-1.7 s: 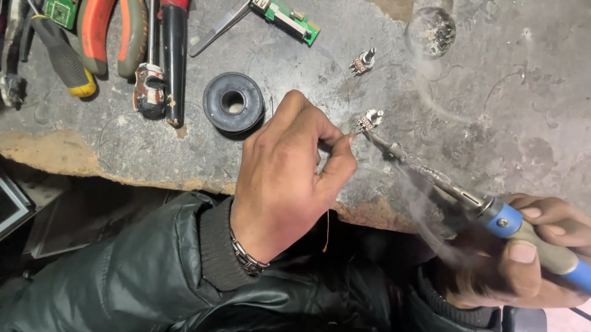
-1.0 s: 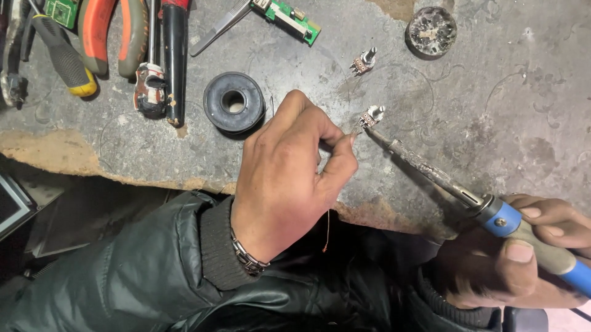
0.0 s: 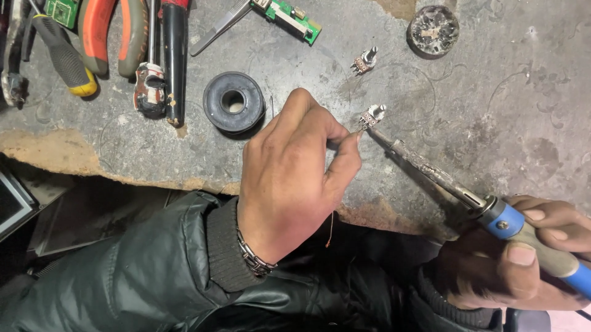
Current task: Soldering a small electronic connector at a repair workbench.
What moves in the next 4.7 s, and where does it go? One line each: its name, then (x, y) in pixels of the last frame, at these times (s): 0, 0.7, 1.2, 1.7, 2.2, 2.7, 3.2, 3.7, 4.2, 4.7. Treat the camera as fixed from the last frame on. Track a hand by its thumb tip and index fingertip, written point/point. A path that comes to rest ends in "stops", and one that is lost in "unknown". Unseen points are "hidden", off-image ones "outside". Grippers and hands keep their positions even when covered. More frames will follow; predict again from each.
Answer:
right hand: (526, 244)/(550, 243) (531, 245)/(549, 240) (527, 247)/(547, 244) (526, 247)/(545, 242) (531, 249)/(548, 242) (525, 248)/(547, 245) (530, 246)/(549, 242) (529, 241)/(537, 241) (528, 243)/(536, 242) (530, 248)/(551, 246)

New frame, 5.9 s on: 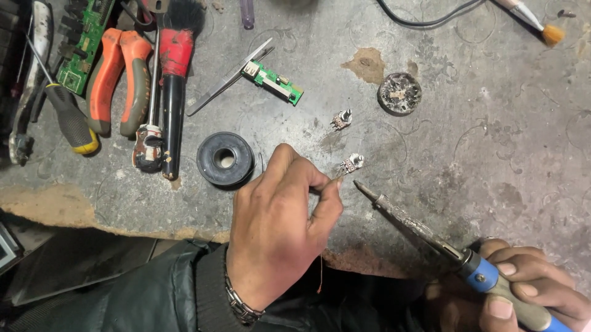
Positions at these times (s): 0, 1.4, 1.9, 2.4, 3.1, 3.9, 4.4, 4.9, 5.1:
blue and grey soldering iron: (468, 265) (469, 264) (470, 265) (469, 268) (472, 265) (439, 140) (450, 121) (451, 121) (462, 125)
thin connecting wires: (337, 179) (338, 179) (339, 180) (340, 181) (340, 180) (342, 190) stops
small metal potentiometer: (352, 164) (352, 164) (352, 164) (352, 164) (352, 164) (352, 164) (357, 182) stops
left hand: (332, 186)/(317, 194) (334, 188)/(318, 195) (335, 188)/(320, 195) (335, 189)/(320, 196) (335, 188)/(319, 195) (332, 198)/(323, 202) (331, 201)/(324, 205) stops
right hand: (496, 295)/(525, 291) (496, 294)/(524, 293) (497, 293)/(525, 292) (495, 294)/(520, 292) (500, 296)/(527, 292) (389, 225)/(384, 190) (374, 183)/(366, 172) (367, 184)/(364, 171) (362, 187)/(370, 169)

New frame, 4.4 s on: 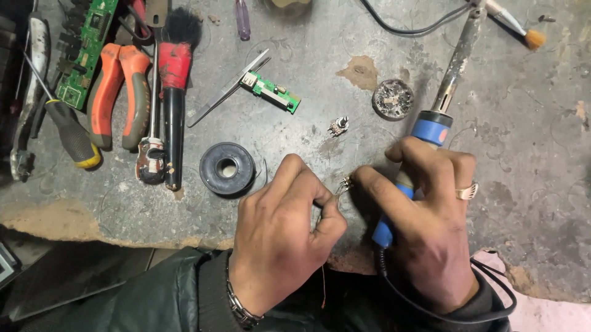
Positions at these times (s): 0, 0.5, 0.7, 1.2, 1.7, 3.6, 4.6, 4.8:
blue and grey soldering iron: (436, 121) (436, 120) (447, 124) (452, 132) (448, 130) hidden (440, 293) (441, 294)
left hand: (325, 201)/(319, 205) (326, 196)/(319, 206) (325, 198)/(317, 207) (335, 200)/(332, 209) (337, 201)/(335, 210) (323, 188)/(316, 202) stops
right hand: (367, 181)/(358, 171) (359, 183)/(356, 171) (355, 186)/(362, 168) (357, 189)/(362, 180) (358, 194)/(367, 185) unknown

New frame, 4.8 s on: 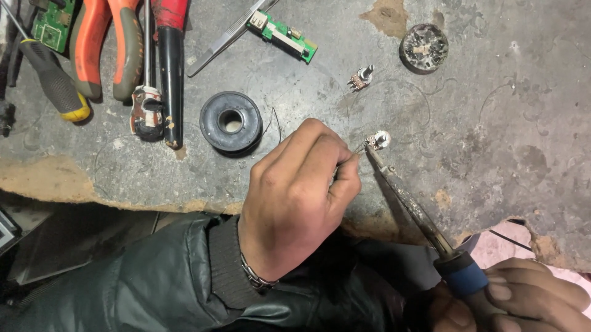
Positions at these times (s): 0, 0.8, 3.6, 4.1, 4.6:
blue and grey soldering iron: (456, 267) (467, 274) hidden hidden (559, 207)
left hand: (343, 149)/(336, 172) (342, 148)/(336, 172) (347, 166)/(336, 185) stops
right hand: (498, 314)/(497, 296) (502, 324)/(507, 302) unknown

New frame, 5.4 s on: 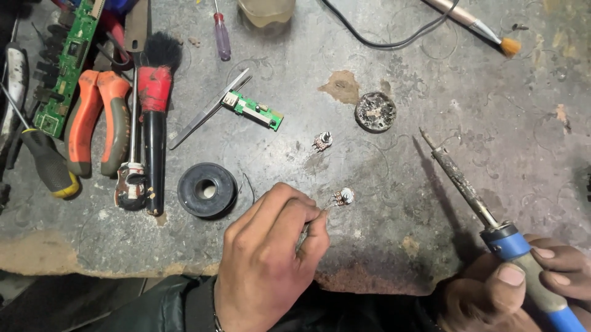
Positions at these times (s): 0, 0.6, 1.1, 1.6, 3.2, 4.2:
blue and grey soldering iron: (501, 234) (505, 235) (420, 178) (407, 147) (550, 294) (447, 319)
right hand: (530, 261)/(549, 279) (530, 268)/(552, 278) (388, 261)/(385, 222) (355, 206)/(353, 196) (499, 275)/(512, 291) outside

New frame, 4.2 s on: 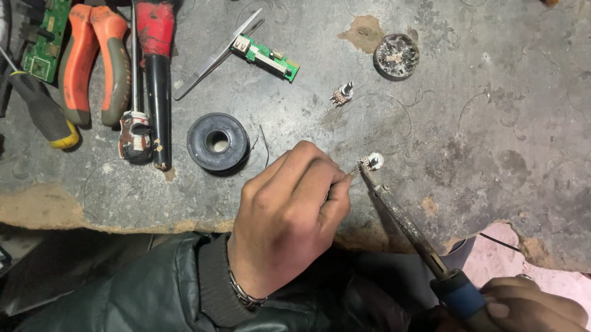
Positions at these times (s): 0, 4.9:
thin connecting wires: (351, 173) (355, 191)
left hand: (334, 168)/(329, 192) (348, 191)/(334, 215)

